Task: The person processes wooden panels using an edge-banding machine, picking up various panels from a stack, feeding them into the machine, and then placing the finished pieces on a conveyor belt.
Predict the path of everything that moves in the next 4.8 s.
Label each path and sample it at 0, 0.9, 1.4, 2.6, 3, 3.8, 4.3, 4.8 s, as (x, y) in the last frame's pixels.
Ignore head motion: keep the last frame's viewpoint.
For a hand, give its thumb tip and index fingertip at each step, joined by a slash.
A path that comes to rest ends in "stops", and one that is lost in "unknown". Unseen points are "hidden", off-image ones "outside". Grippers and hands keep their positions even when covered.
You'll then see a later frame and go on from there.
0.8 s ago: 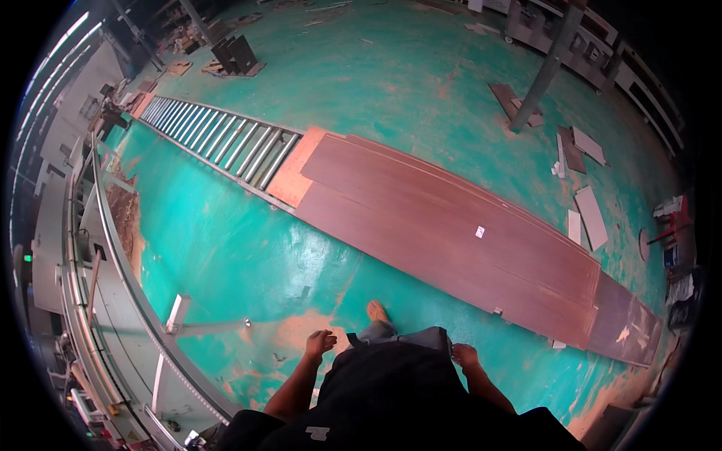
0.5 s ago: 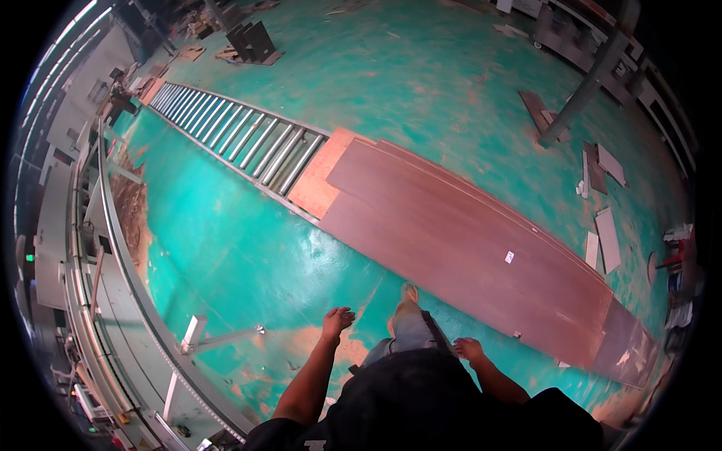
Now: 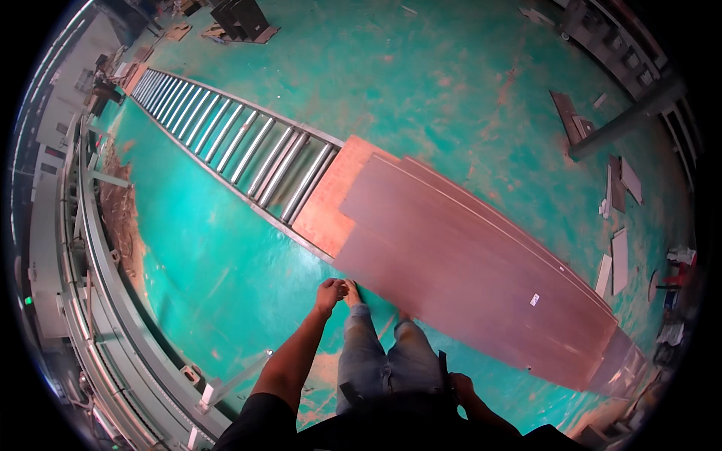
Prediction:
long notched reddish-brown wooden panel: (474, 280) (457, 277) (480, 324) (444, 435) (411, 415) outside outside outside
left hand: (341, 280)/(345, 282) (342, 203)/(339, 217) (266, 260)/(265, 278) outside outside outside outside outside
right hand: (446, 382)/(444, 381) (388, 387)/(389, 386) (515, 289)/(521, 285) (460, 388)/(465, 383) (460, 398)/(463, 390) (525, 428)/(524, 416) (480, 437)/(488, 424) (467, 447)/(470, 435)

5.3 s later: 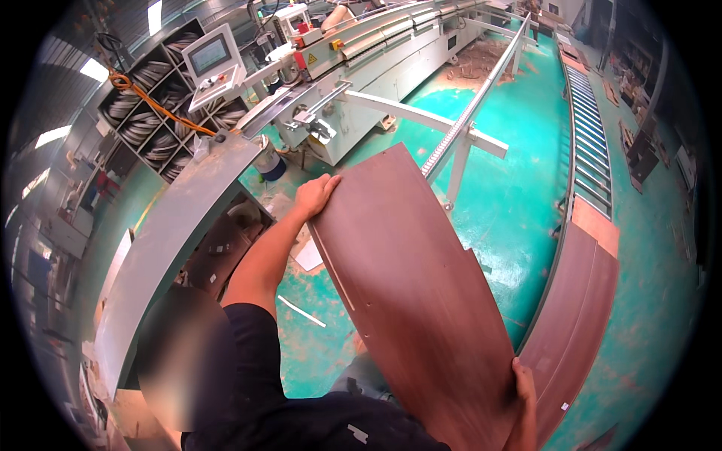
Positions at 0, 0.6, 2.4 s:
long notched reddish-brown wooden panel: (426, 313) (362, 256) (320, 143)
left hand: (337, 179)/(329, 189) (247, 162)/(246, 181) (268, 121)/(270, 113)
right hand: (518, 359)/(505, 369) (462, 267)/(469, 288) (393, 135)/(408, 151)

